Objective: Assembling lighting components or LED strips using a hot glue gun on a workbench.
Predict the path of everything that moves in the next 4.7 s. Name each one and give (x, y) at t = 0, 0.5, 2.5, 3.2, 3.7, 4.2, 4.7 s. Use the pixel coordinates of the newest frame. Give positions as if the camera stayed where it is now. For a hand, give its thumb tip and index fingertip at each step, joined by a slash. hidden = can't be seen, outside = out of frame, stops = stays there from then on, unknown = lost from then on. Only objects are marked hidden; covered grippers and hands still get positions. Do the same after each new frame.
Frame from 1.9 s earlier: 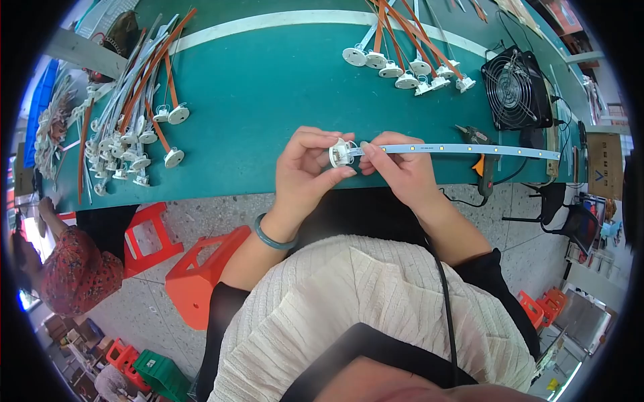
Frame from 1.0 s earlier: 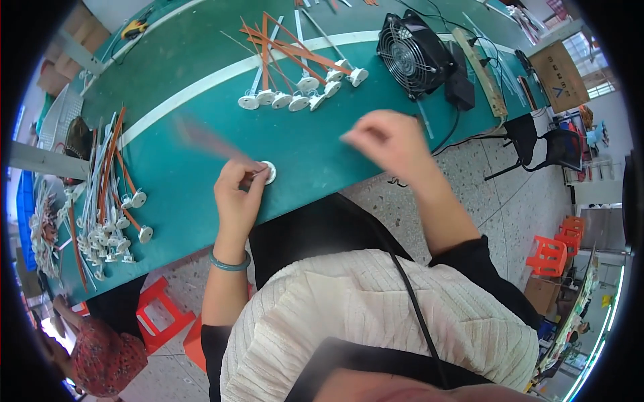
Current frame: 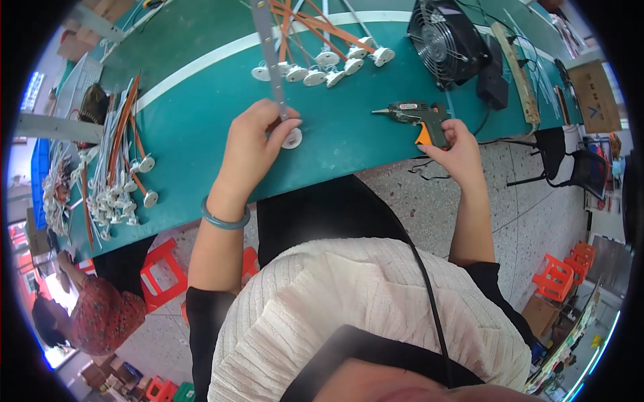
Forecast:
dark green hot glue gun: (423, 119) (369, 132) (345, 144) stops
LED strip with round white base: (271, 60) (250, 85) (261, 91) (260, 90) (265, 89) (206, 109) (214, 99)
left hand: (293, 122)/(292, 117) (290, 128)/(290, 123) (292, 126)/(291, 120) (293, 126)/(292, 120) (290, 128)/(290, 127) (276, 144)/(280, 137) (278, 143)/(285, 139)
right hand: (421, 147)/(439, 132) (370, 162)/(368, 133) (348, 168)/(347, 147) (350, 167)/(348, 146) (353, 162)/(351, 136) (352, 167)/(348, 139) (350, 167)/(350, 143)

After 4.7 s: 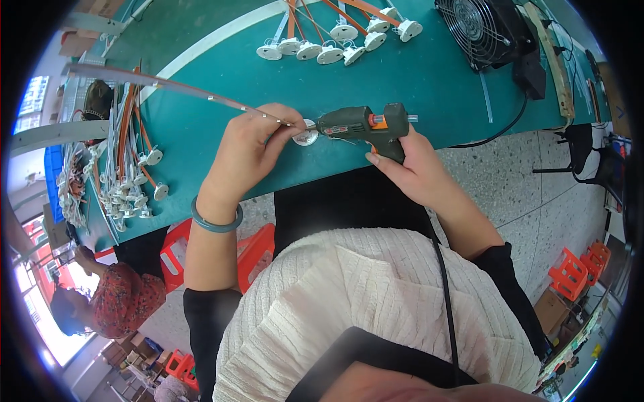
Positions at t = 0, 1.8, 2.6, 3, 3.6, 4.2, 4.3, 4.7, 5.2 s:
dark green hot glue gun: (367, 127) (366, 144) (490, 112) (490, 112) (501, 126) (450, 122) (447, 122) (400, 106) (388, 124)
LED strip with round white base: (201, 95) (217, 129) outside outside outside stops
LED strip with round white base: hidden hidden hidden hidden hidden hidden (74, 152) (57, 186) (217, 67)
left hand: (290, 130)/(297, 126) (289, 130)/(293, 126) (402, 44)/(404, 35) (405, 44)/(403, 27) (333, 262)/(347, 248) (107, 153)/(103, 150) (85, 165)/(78, 167) (39, 203)/(41, 196) (251, 113)/(241, 102)
right hand: (373, 156)/(373, 128) (378, 167)/(376, 140) (480, 131)/(474, 116) (478, 131)/(474, 117) (487, 148)/(481, 129) (437, 149)/(435, 130) (433, 145)/(431, 127) (396, 147)/(388, 120) (388, 158)/(377, 126)

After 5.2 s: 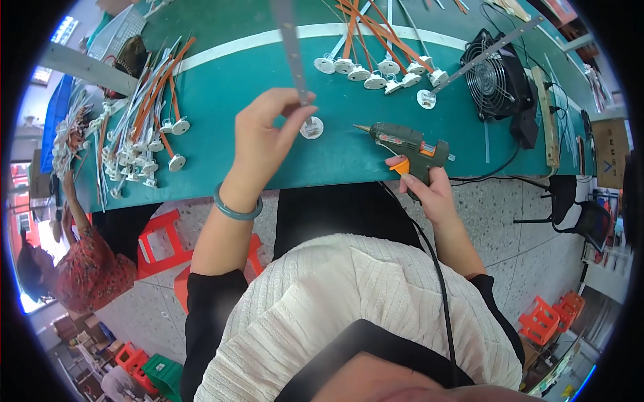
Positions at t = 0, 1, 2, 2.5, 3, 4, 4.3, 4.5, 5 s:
dark green hot glue gun: (411, 148) (372, 139) (372, 141) (373, 138) (378, 141) (376, 141) (374, 138) (376, 141) (376, 143)
LED strip with round white base: (294, 58) (298, 68) (301, 68) (301, 69) (294, 69) (274, 72) (271, 70) (268, 70) hidden
left hand: (309, 107)/(305, 95) (315, 116)/(311, 112) (315, 116)/(311, 111) (314, 116)/(311, 111) (313, 126)/(321, 118) stops
right hand: (405, 175)/(400, 149) (369, 163)/(365, 140) (367, 163)/(368, 151) (368, 160)/(371, 146) (376, 165)/(372, 142) (373, 165)/(373, 153) stops

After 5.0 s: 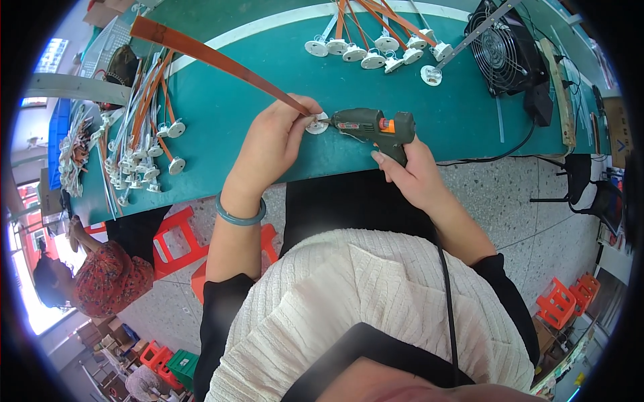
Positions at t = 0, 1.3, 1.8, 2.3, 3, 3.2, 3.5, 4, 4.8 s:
dark green hot glue gun: (377, 128) (482, 129) (477, 127) (458, 133) (428, 131) (432, 130) (405, 141) (381, 135) (376, 135)
LED strip with round white base: (153, 85) (153, 85) (153, 85) (160, 76) (66, 147) (112, 115) (223, 78) (315, 52) (301, 54)
right hand: (376, 154)/(377, 138) (483, 152)/(470, 133) (477, 150)/(465, 132) (458, 159)/(445, 137) (430, 157)/(420, 133) (430, 158)/(421, 133) (406, 166)/(395, 142) (379, 158)/(377, 137) (376, 157)/(380, 144)

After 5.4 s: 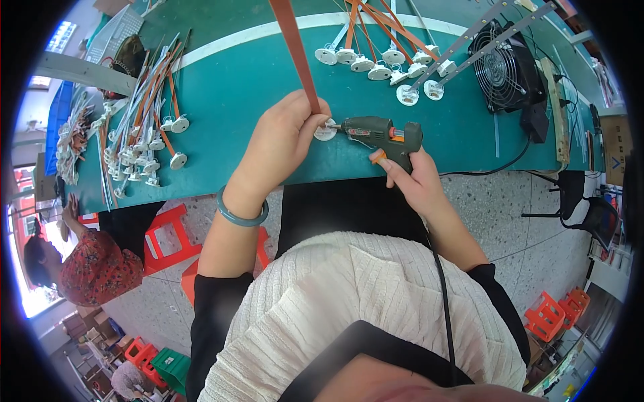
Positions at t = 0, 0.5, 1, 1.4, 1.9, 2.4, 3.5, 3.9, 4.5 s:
dark green hot glue gun: (386, 137) (389, 139) (387, 140) (387, 138) (383, 148) (418, 133) (450, 137) (448, 138) (436, 143)
LED strip with round white base: (300, 60) (297, 63) (285, 65) (287, 64) (283, 63) (291, 37) (402, 44) stops
left hand: (322, 117)/(326, 112) (321, 123)/(330, 114) (317, 121)/(329, 116) (320, 123)/(330, 117) (319, 123)/(329, 117) (323, 101)/(326, 95) (363, 127)/(351, 119) (163, 100)/(159, 104) (210, 105)/(213, 99)
right hand: (383, 161)/(383, 141) (387, 164)/(382, 144) (383, 164)/(385, 151) (383, 161)/(384, 147) (382, 169)/(382, 149) (419, 156)/(407, 141) (452, 156)/(436, 143) (451, 157)/(435, 143) (436, 165)/(423, 147)

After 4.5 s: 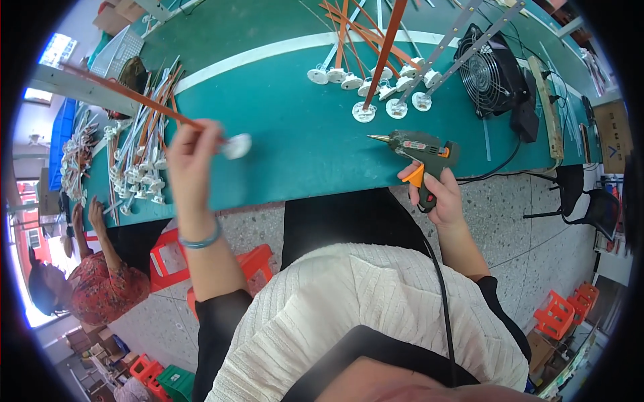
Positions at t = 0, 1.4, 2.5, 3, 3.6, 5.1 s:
dark green hot glue gun: (425, 153) (372, 154) (380, 154) (376, 152) (377, 153) (456, 147)
LED strip with round white base: (156, 106) (293, 81) (255, 91) (271, 84) (272, 85) (339, 54)
left hand: (208, 130)/(211, 124) (314, 130)/(316, 124) (309, 139)/(317, 135) (311, 139)/(320, 134) (311, 139)/(319, 135) (367, 128)/(370, 111)
right hand: (426, 173)/(413, 158) (370, 175)/(371, 156) (382, 176)/(375, 159) (373, 174)/(375, 162) (375, 175)/(376, 162) (456, 167)/(444, 152)

